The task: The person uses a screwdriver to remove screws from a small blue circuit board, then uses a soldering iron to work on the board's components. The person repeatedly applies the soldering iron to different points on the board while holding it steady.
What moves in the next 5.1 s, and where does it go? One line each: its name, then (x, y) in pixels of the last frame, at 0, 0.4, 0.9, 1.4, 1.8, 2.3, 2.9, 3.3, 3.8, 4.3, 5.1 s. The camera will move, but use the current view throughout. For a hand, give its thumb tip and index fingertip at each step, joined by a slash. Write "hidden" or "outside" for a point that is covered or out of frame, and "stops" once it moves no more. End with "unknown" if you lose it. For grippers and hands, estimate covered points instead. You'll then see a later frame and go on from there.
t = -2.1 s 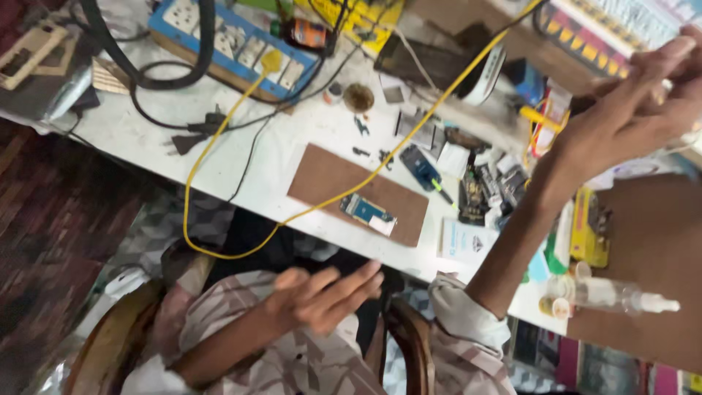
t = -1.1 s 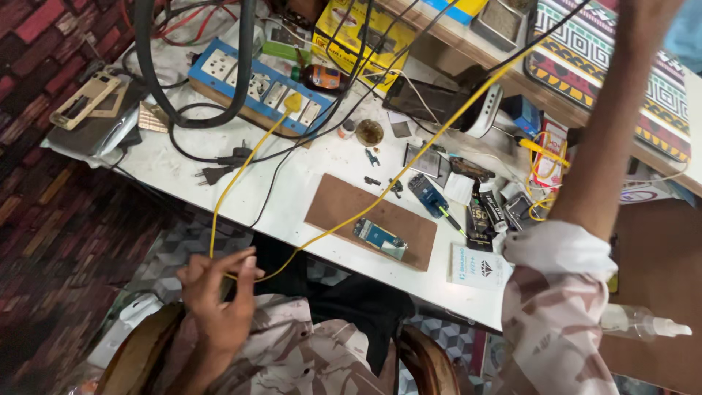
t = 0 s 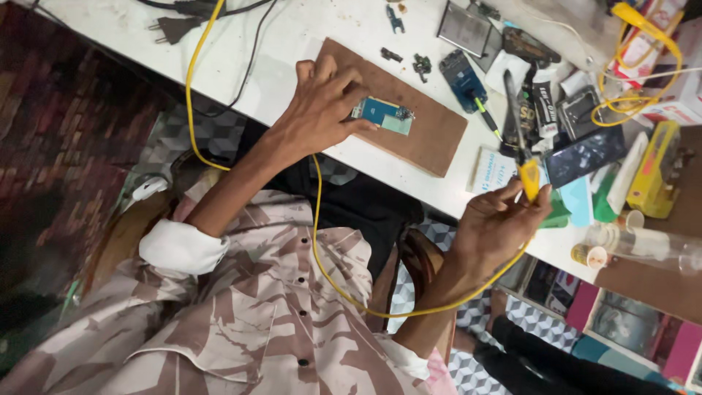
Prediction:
yellow corded soldering iron: (528, 167) (502, 133) (482, 59) (462, 30) (452, 30) (450, 32) (462, 28) (515, 168) (513, 207) (484, 191) (496, 168)
small blue circuit board with screen: (383, 115) (382, 116) (379, 112) (378, 100) (384, 98) (387, 103) (379, 106) (380, 105) (397, 112) stops
right hand: (553, 193)/(535, 183) (526, 162)/(514, 146) (506, 73)/(496, 59) (488, 45)/(478, 35) (474, 41)/(466, 29) (470, 43)/(465, 28) (483, 45)/(478, 25) (527, 202)/(508, 177) (525, 243)/(504, 215) (511, 207)/(492, 188) (523, 177)/(507, 168)

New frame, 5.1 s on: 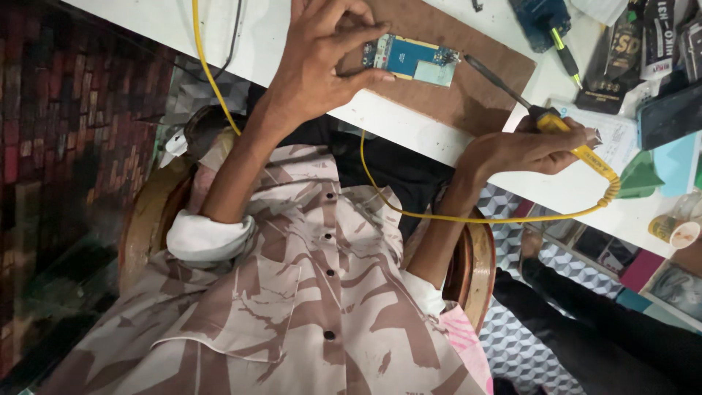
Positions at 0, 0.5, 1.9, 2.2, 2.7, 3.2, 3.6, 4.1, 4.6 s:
yellow corded soldering iron: (548, 122) (545, 122) (545, 224) (534, 190) (506, 155) (484, 154) (473, 153) (464, 156) (482, 152)
right hand: (585, 135)/(564, 121) (589, 134)/(583, 114) (564, 253)/(542, 234) (548, 220)/(549, 196) (511, 174)/(522, 163) (485, 173)/(504, 161) (467, 174)/(490, 165) (458, 172)/(481, 166) (470, 182)/(490, 162)

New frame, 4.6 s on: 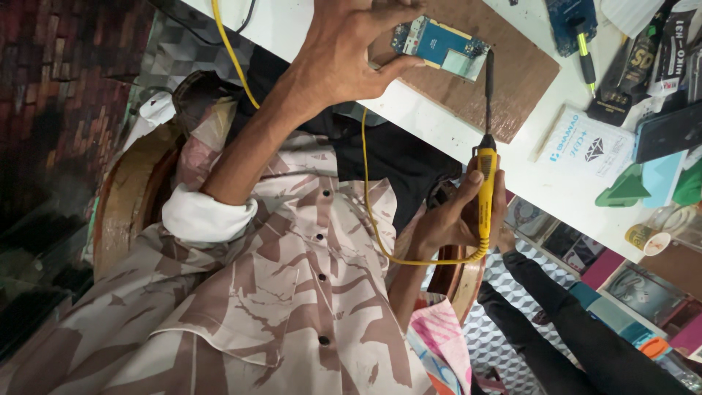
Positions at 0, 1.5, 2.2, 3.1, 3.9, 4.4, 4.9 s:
yellow corded soldering iron: (487, 158) (467, 147) (488, 141) (527, 112) (637, 177) (582, 172) (577, 191)
left hand: (411, 66)/(412, 16) (400, 57)/(405, 7) (402, 61)/(401, 14) (408, 62)/(403, 25) (404, 62)/(404, 20) (398, 54)/(405, 7) (409, 42)/(417, 12)
right hand: (471, 186)/(493, 168) (459, 166)/(468, 163) (481, 161)/(500, 151) (532, 127)/(552, 112) (653, 234)/(644, 194) (589, 246)/(595, 191) (580, 244)/(595, 209)

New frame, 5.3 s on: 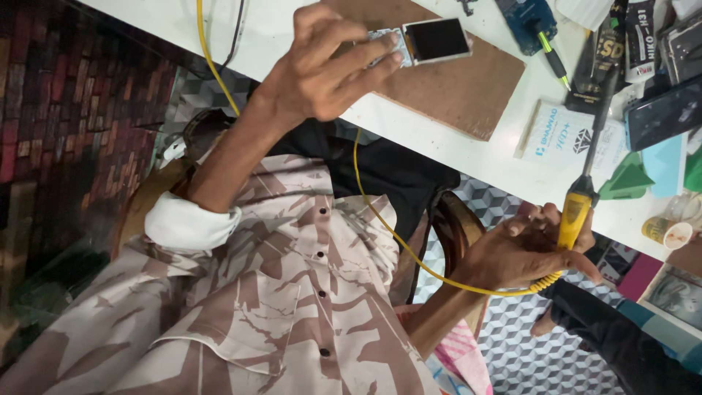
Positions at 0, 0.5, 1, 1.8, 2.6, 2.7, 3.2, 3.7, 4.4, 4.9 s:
yellow corded soldering iron: (577, 204) (583, 192) (571, 38) outside outside outside outside outside (539, 154) (525, 155)
small blue circuit board with screen: (417, 44) (390, 56) (391, 50) (406, 55) (407, 54) (407, 52) (409, 48) (404, 56) (394, 52) (392, 46)
left hand: (371, 66)/(383, 55) (372, 45)/(376, 28) (391, 75)/(371, 20) (394, 83)/(383, 22) (395, 82)/(392, 32) (397, 83)/(395, 32) (396, 82)/(391, 30) (394, 81)/(386, 32) (392, 77)/(379, 27) (390, 76)/(377, 26)
right hand: (576, 261)/(587, 228) (580, 252)/(586, 204) (578, 81)/(586, 54) outside outside outside outside (667, 46)/(629, 17) (552, 192)/(532, 165) (565, 181)/(540, 153)

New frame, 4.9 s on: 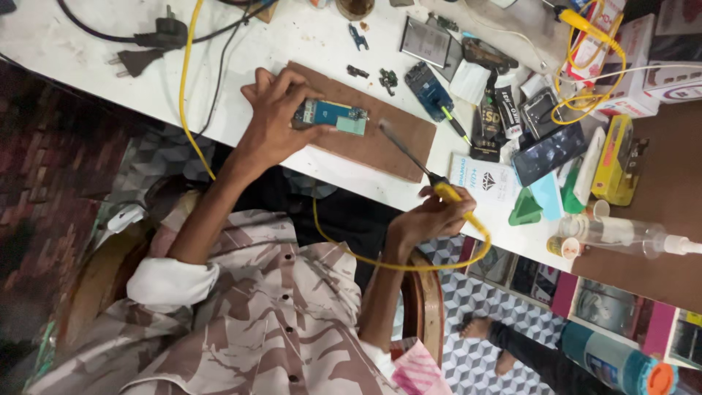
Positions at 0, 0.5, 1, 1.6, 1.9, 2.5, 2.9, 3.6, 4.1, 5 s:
yellow corded soldering iron: (444, 190) (444, 147) (442, 152) (441, 155) (441, 153) (445, 149) (447, 148) (444, 146) (446, 143) (410, 113)
left hand: (333, 138)/(318, 102) (336, 140)/(322, 102) (338, 144)/(325, 105) (335, 146)/(324, 107) (334, 144)/(323, 107) (336, 137)/(331, 105) (335, 138)/(329, 105) (336, 139)/(330, 106) (338, 139)/(332, 109) (325, 138)/(321, 106)
right hand: (475, 206)/(456, 188) (474, 148)/(448, 153) (470, 154)/(452, 150) (469, 155)/(452, 154) (467, 154)/(456, 148) (469, 149)/(448, 154) (478, 149)/(460, 151) (472, 147)/(452, 152) (472, 142)/(455, 159) (419, 112)/(425, 96)

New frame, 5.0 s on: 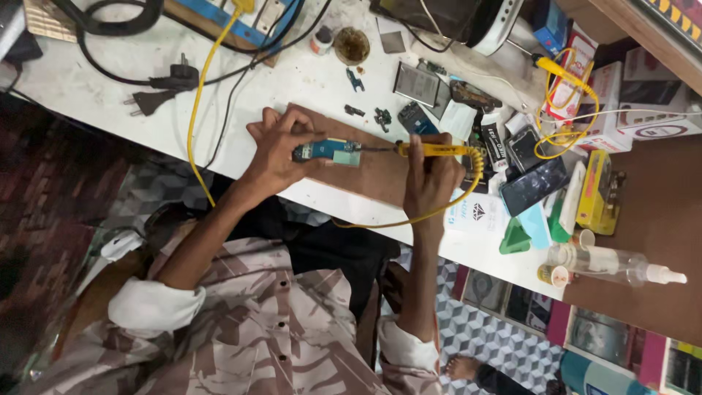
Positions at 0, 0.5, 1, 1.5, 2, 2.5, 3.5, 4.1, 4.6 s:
yellow corded soldering iron: (410, 149) (412, 142) (408, 144) (417, 141) (409, 132) (401, 146) (460, 190) (493, 215) (493, 218)
small blue circuit board with screen: (328, 151) (336, 147) (337, 148) (336, 153) (333, 161) (333, 161) (332, 164) (351, 144) (360, 146)
left hand: (330, 169)/(328, 140) (334, 167)/(331, 139) (334, 164)/(342, 125) (415, 175)/(442, 137) (438, 144)/(453, 124) (368, 136)/(375, 107) (323, 180)/(330, 147) (331, 141)/(339, 140) (347, 146)/(342, 139)
right hand: (419, 148)/(425, 135) (416, 130)/(415, 137) (403, 145)/(412, 137) (405, 146)/(425, 126) (406, 153)/(415, 151) (398, 144)/(420, 154) (490, 205)/(469, 213) (517, 237)/(486, 245) (518, 241)/(488, 245)

